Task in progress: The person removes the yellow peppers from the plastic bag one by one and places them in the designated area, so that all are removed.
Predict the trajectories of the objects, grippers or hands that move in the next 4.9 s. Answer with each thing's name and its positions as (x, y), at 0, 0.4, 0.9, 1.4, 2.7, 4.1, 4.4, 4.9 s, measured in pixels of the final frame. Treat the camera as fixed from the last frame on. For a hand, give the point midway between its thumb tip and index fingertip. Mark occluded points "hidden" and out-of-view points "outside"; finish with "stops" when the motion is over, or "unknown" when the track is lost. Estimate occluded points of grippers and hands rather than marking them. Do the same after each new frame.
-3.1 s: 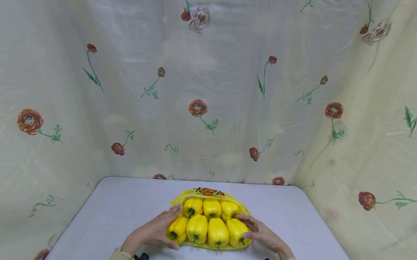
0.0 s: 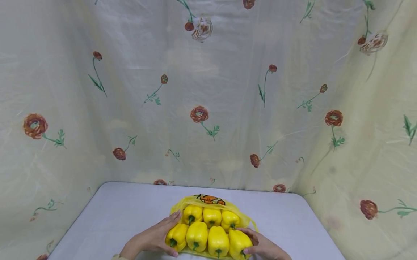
yellow bell pepper: (240, 244) (241, 242) (242, 240) (243, 238) (263, 223) (270, 226) (270, 228) (269, 230)
right hand: (241, 228) (242, 227) (243, 226) (245, 225) (265, 211) (271, 215) stops

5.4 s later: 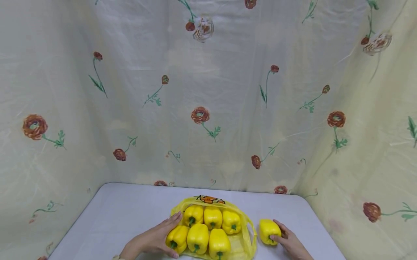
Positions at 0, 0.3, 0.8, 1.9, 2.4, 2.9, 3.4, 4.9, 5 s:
right hand: (270, 220) (270, 220) (272, 220) (276, 214) (267, 210) (253, 212) (243, 216) (225, 226) (225, 227)

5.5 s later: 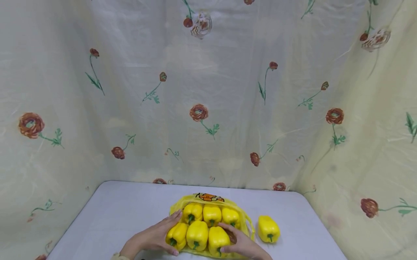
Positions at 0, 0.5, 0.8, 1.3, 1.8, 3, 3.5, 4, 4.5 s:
yellow bell pepper: (219, 241) (219, 241) (219, 242) (220, 240) (222, 237) (242, 220) (257, 215) (270, 214) (281, 215)
right hand: (222, 226) (222, 229) (222, 230) (222, 228) (224, 224) (243, 210) (257, 205) (270, 204) (281, 203)

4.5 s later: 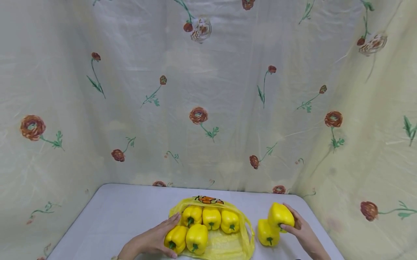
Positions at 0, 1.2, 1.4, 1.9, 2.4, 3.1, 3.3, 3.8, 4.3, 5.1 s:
yellow bell pepper: (281, 217) (290, 225) (291, 227) (292, 232) (290, 234) stops
right hand: (281, 206) (289, 215) (290, 217) (290, 221) (288, 223) (287, 223) (287, 223) (288, 220) (291, 217) (291, 207)

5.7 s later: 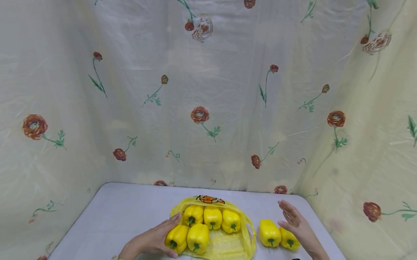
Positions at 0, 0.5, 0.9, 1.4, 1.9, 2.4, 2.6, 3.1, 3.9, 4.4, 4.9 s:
right hand: (279, 205) (269, 204) (257, 207) (247, 211) (239, 213) (232, 217) (230, 218) (226, 221) (221, 222) (216, 220) (209, 221)

